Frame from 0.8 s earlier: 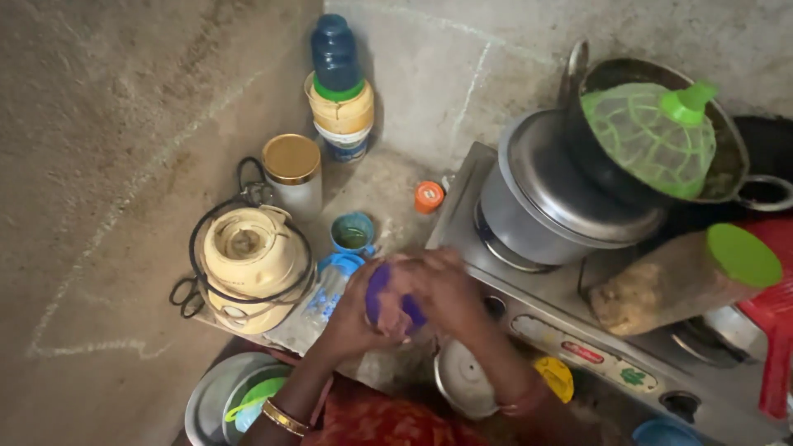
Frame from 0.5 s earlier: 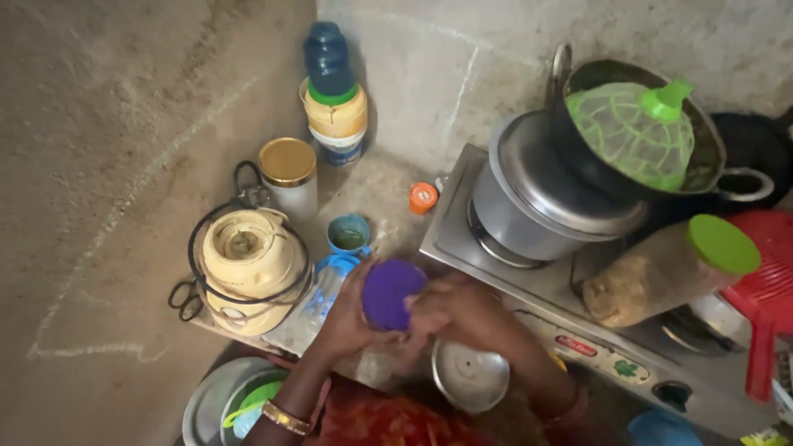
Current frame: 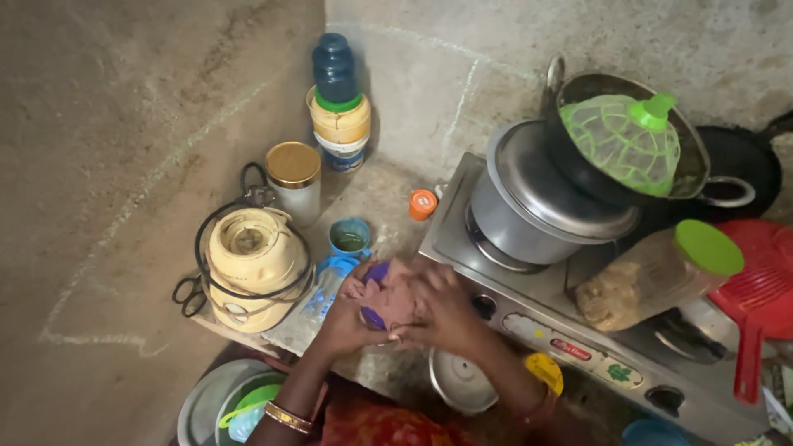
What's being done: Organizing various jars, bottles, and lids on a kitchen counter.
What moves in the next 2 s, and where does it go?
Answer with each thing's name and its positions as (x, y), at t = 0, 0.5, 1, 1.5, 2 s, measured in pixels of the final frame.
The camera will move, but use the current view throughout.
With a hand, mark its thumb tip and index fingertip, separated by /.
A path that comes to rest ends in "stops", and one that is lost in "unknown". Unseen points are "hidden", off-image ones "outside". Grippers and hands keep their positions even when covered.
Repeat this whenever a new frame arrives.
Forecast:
pinkish-brown cloth: (394, 299) (381, 322) (377, 309) (390, 303) (413, 274)
right hand: (397, 331)/(398, 283) (397, 332)/(389, 295) (375, 332)/(377, 294) (397, 292)/(390, 277) (406, 301)/(396, 280)

